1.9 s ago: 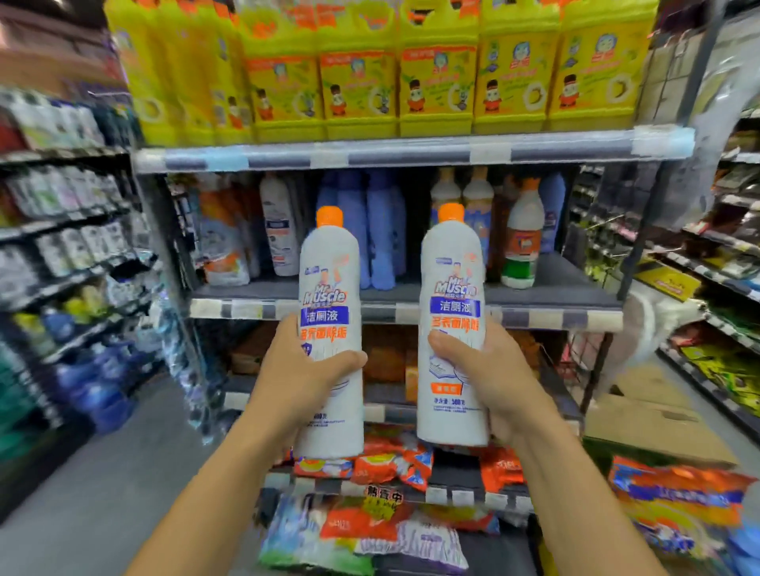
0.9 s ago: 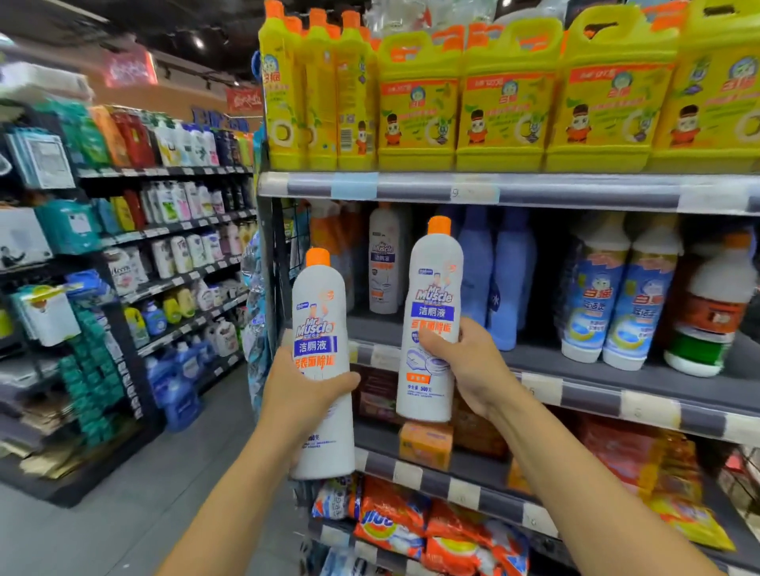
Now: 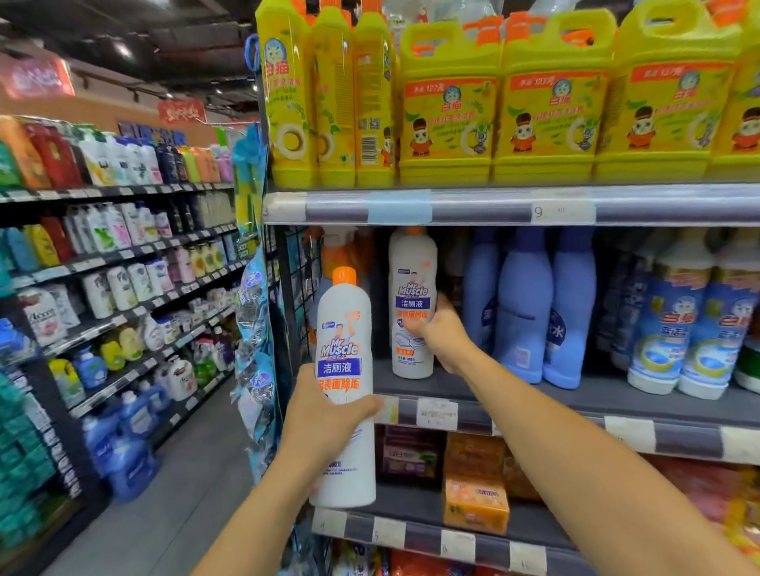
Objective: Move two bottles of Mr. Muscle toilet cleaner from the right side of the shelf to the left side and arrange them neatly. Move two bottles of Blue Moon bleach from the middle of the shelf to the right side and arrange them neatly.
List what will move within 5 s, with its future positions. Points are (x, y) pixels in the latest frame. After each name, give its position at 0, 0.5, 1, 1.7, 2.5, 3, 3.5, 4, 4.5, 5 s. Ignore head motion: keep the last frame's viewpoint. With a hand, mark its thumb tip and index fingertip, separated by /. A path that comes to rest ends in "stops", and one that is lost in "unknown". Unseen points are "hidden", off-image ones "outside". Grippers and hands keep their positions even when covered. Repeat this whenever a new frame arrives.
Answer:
white Mr. Muscle toilet cleaner bottle: (344, 386) (353, 377) (389, 327) (405, 303) (402, 295) (404, 298) (403, 305) stops
left hand: (378, 401)/(342, 375) (387, 390)/(350, 367) (419, 342)/(383, 322) (432, 323)/(396, 298) (427, 351)/(390, 334) (428, 367)/(392, 344) (550, 414)/(530, 381) (546, 364)/(526, 340) (528, 320)/(509, 305) (538, 339)/(507, 307)
right hand: (402, 324)/(414, 302) (397, 336)/(419, 316) (441, 347)/(450, 334) (464, 406)/(478, 383) (461, 411)/(476, 382) (472, 414)/(478, 377) (639, 438)/(637, 400) (567, 340)/(588, 322) (543, 333)/(569, 314) (564, 339)/(582, 319)

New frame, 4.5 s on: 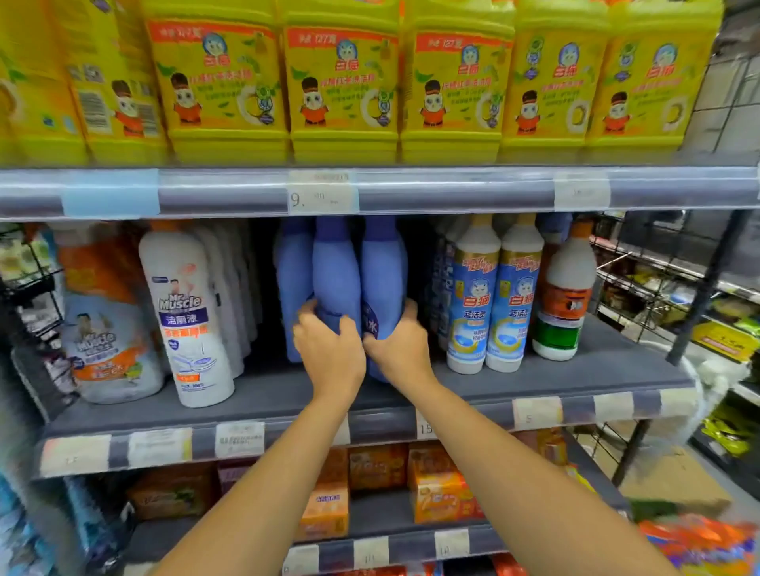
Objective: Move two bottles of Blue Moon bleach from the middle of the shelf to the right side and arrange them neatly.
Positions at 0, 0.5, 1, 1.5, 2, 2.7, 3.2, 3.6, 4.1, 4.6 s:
blue bleach bottle: (382, 297) (394, 307) (490, 340) (649, 412) (758, 385) (640, 292) (582, 271) (567, 263) (558, 263) hidden
blue bleach bottle: (336, 291) (335, 297) (332, 291) (422, 338) (617, 440) (663, 380) (666, 373) (686, 367) (689, 366) (726, 316)
left hand: (340, 317)/(323, 301) (354, 336)/(323, 303) (364, 319)/(322, 307) (448, 353)/(417, 334) (669, 469)/(585, 432) (692, 408)/(643, 379) (695, 399)/(629, 370) (696, 397)/(646, 365) (712, 398)/(637, 362) (731, 340)/(694, 315)
right hand: (362, 327)/(391, 304) (375, 334)/(395, 310) (482, 382)/(483, 355) (673, 465)/(621, 417) (759, 423)/(730, 392) (632, 314)/(637, 299) (580, 297)/(590, 277) (565, 287)/(574, 269) (563, 286)/(572, 275) (667, 359)/(654, 346)

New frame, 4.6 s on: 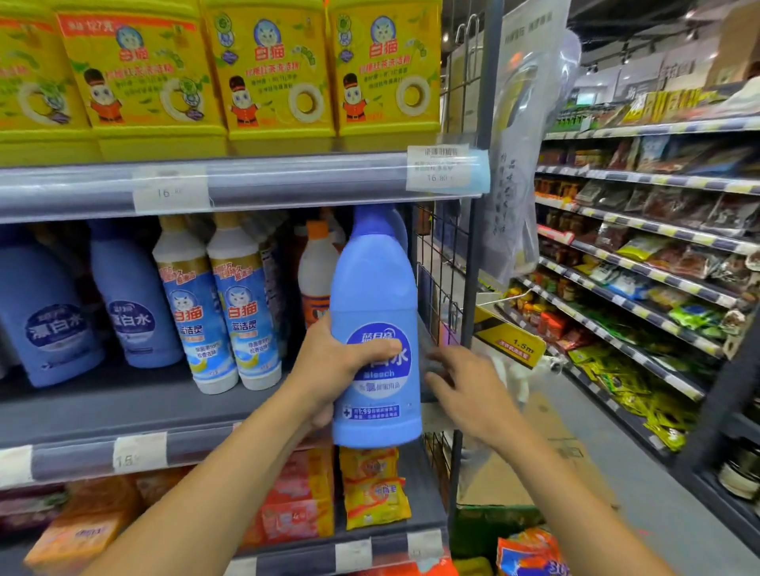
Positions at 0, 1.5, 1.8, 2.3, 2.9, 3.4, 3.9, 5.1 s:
blue bleach bottle: (375, 327) (400, 275) (391, 265) (393, 263) (385, 265) stops
blue bleach bottle: (42, 306) (42, 306) (42, 306) (42, 306) (42, 306) (42, 306) (42, 306) (16, 314)
left hand: (400, 354)/(390, 323) (431, 323)/(362, 303) (421, 304)/(362, 286) (420, 296)/(361, 277) (431, 357)/(405, 338) (184, 461)/(179, 425) (13, 424)/outside (42, 331)/(25, 327)
right hand: (426, 369)/(427, 353) (414, 430)/(428, 386) (413, 430)/(429, 387) (412, 430)/(426, 386) (412, 431)/(429, 388) (254, 434)/(261, 398) (93, 389)/(133, 335) (86, 328)/(133, 312)

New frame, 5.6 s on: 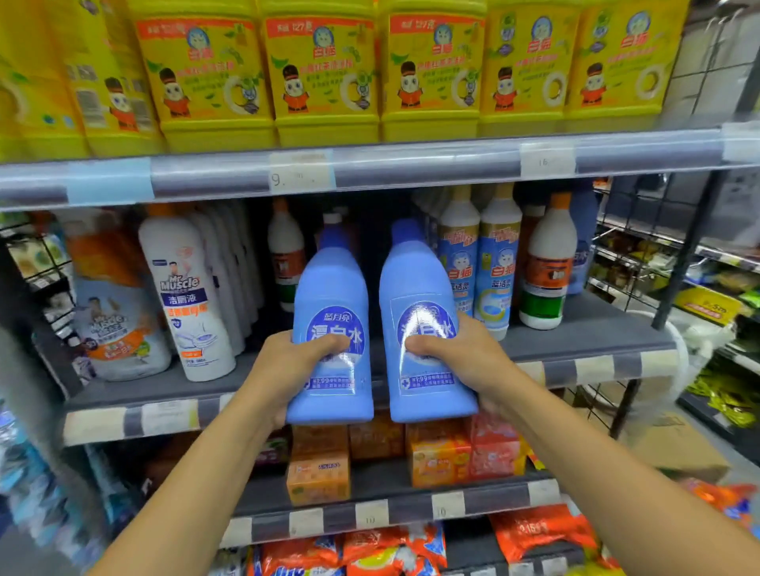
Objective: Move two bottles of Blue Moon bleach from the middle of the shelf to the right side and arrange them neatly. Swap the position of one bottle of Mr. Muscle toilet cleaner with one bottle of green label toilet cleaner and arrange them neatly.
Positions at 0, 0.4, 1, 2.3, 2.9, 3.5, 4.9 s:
blue bleach bottle: (331, 327) (450, 358) (651, 363) (629, 316) (665, 271) (611, 258) (616, 254)
blue bleach bottle: (422, 321) (552, 351) (702, 292) (576, 248) hidden hidden hidden
left hand: (349, 343)/(340, 342) (472, 384)/(452, 378) (693, 403)/(640, 385) (664, 349)/(613, 337) (685, 300)/(666, 281) (631, 288)/(598, 263) (655, 303)/(591, 285)
right hand: (404, 345)/(410, 327) (545, 379)/(540, 358) (709, 316)/(688, 299) (568, 277)/(587, 253) (659, 378)/(651, 337) (639, 381)/(646, 340) (644, 381)/(650, 343)

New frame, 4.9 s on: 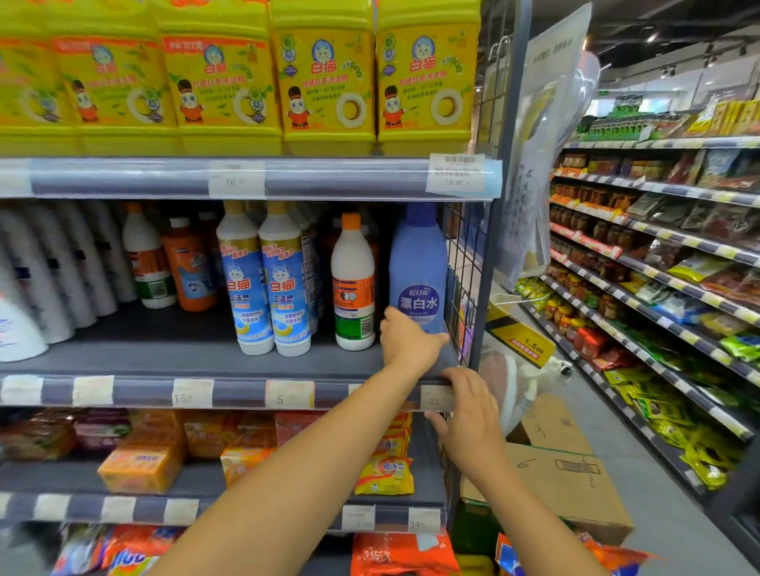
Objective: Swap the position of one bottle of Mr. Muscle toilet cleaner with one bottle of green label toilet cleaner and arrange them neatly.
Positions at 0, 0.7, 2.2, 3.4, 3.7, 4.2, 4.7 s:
white bottle with green and orange label: (353, 283) (350, 281) (408, 355) (186, 389) (21, 424) (60, 390) (104, 362)
orange Mr. Muscle bottle with white cap: hidden hidden (358, 274) (59, 397) outside (45, 342) (127, 294)
left hand: (448, 333)/(400, 308) (305, 385)/(300, 373) (383, 297)/(343, 284) (102, 433)/(74, 396) outside (72, 368)/(64, 343) (157, 321)/(130, 295)
right hand: (426, 414)/(439, 375) (322, 302)/(372, 280) (380, 373)/(414, 346) (169, 405)/(215, 376) (36, 432)/(56, 416) (70, 396)/(106, 377) (114, 370)/(148, 354)

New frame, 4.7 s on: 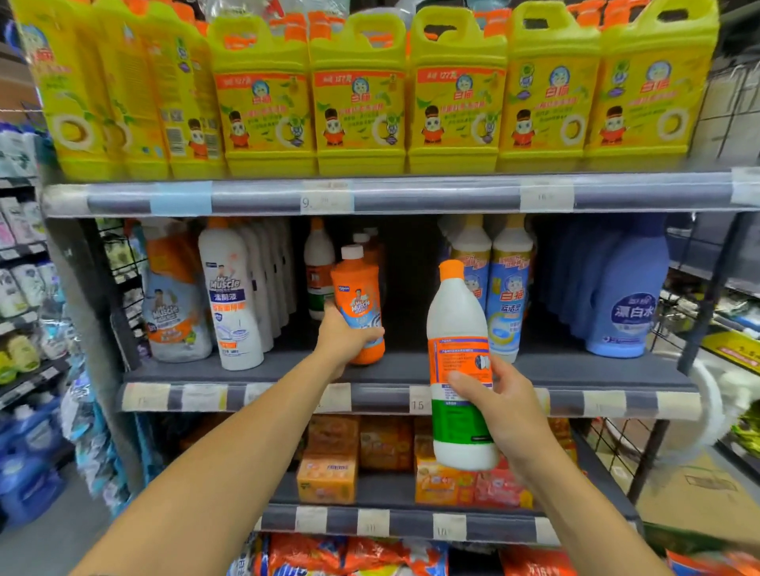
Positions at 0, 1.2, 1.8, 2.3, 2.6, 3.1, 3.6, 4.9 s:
white bottle with green and orange label: (461, 366) (359, 314) (300, 284) (313, 279) stops
orange Mr. Muscle bottle with white cap: (357, 305) (361, 289) stops
left hand: (384, 331)/(352, 306) (343, 319)/(349, 320) (328, 307)/(304, 294) (337, 313)/(301, 297) (334, 326)/(301, 303) (340, 323)/(313, 307) (348, 348)/(332, 333) (569, 395)/(545, 374)
right hand: (447, 374)/(453, 359) (358, 327)/(364, 315) (355, 333)/(364, 323) (368, 385)/(379, 358) (365, 387)/(379, 357) (360, 401)/(377, 358) (361, 400)/(378, 360) (610, 376)/(609, 349)

